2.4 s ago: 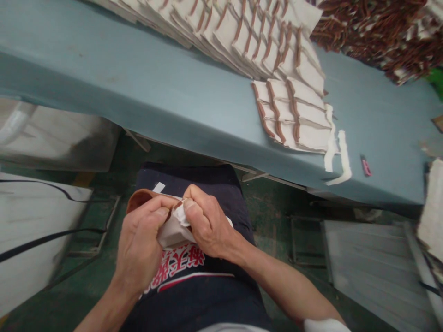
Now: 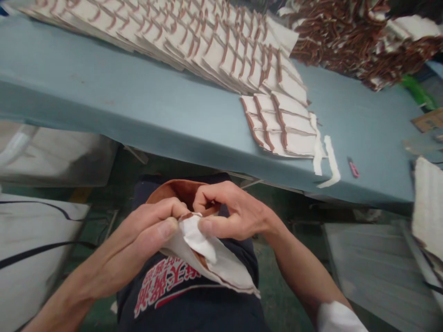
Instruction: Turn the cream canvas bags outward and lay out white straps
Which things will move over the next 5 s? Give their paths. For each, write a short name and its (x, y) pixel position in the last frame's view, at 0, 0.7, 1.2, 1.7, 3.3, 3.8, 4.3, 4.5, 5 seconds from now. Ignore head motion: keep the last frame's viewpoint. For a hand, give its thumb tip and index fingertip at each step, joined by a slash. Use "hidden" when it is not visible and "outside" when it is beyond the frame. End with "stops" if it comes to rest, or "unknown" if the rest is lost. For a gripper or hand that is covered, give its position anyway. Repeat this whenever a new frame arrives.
cream canvas bag with brown trim: (197, 240) (199, 237) (196, 230) (190, 236) (178, 228) (174, 223) (169, 220) (166, 220) (166, 234)
left hand: (180, 218)/(180, 241) (180, 212)/(186, 216) (172, 217)/(196, 208) unknown
right hand: (193, 234)/(207, 221) (194, 218)/(204, 216) (184, 208)/(196, 212) (188, 214)/(196, 220) (228, 239)/(213, 242) (184, 240)/(192, 222) (179, 220)/(178, 229) (173, 223)/(174, 227) (175, 224)/(179, 234)

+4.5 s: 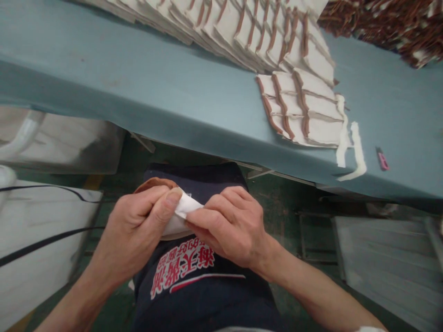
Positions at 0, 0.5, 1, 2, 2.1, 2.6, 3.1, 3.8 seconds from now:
cream canvas bag with brown trim: (180, 214) (180, 228) (192, 219) (188, 213) (192, 213) (187, 215) (175, 215) (149, 218)
left hand: (178, 192)/(168, 226) (189, 189)/(182, 217) (201, 193)/(179, 222) (182, 194)/(169, 221) (185, 206)/(167, 227) (168, 211)/(159, 232) (145, 213)/(134, 236) (135, 216)/(123, 248)
right hand: (188, 218)/(188, 221) (190, 218)/(193, 228) (197, 220)/(203, 227) (201, 213)/(202, 215) (204, 208)/(206, 214) (228, 210)/(228, 218) (241, 201)/(239, 204) (173, 208)/(176, 184)

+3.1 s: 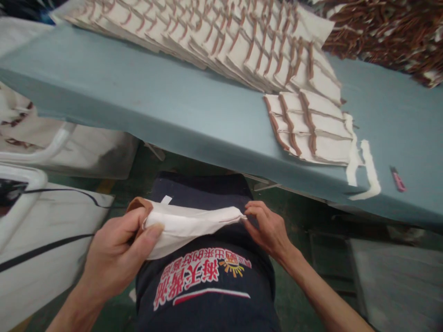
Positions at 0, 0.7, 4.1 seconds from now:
cream canvas bag with brown trim: (183, 224) (164, 227) hidden
left hand: (157, 221)/(146, 243) (151, 223)/(139, 253) (186, 168)/(184, 162)
right hand: (248, 214)/(246, 218) (188, 220)/(190, 198) (222, 199)/(221, 200)

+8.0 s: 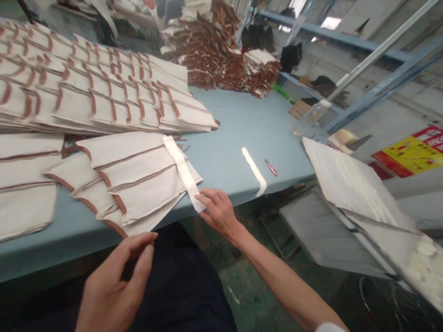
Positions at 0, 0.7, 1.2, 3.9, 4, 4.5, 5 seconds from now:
bunch of white straps: (184, 172) (186, 173) (187, 179) (167, 296) (146, 320) hidden hidden
right hand: (200, 206)/(195, 198) (201, 184)/(197, 190) (196, 191)/(187, 202) (241, 206)/(239, 191) (214, 253)/(212, 233) (146, 327)/outside outside

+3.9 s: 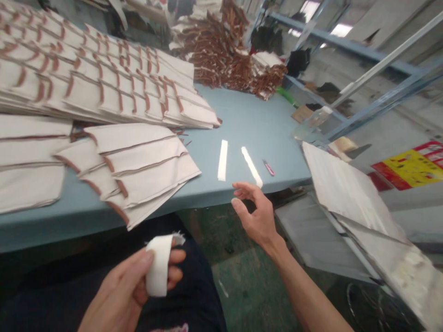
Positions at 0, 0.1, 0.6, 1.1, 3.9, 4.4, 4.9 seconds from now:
bunch of white straps: (160, 262) (151, 263) (116, 287) (119, 286) hidden hidden (108, 319)
white strap: hidden hidden hidden hidden (233, 95) (207, 159) (183, 182)
left hand: (159, 249)/(170, 256) (150, 245)/(165, 246) (108, 270)/(137, 247) (117, 274)/(135, 264) unknown
right hand: (234, 199)/(233, 185) (205, 238)/(204, 219) (139, 295)/(109, 315) (114, 314)/(114, 320) (249, 71)/(245, 84) (200, 182)/(198, 173) (166, 267)/(164, 240)

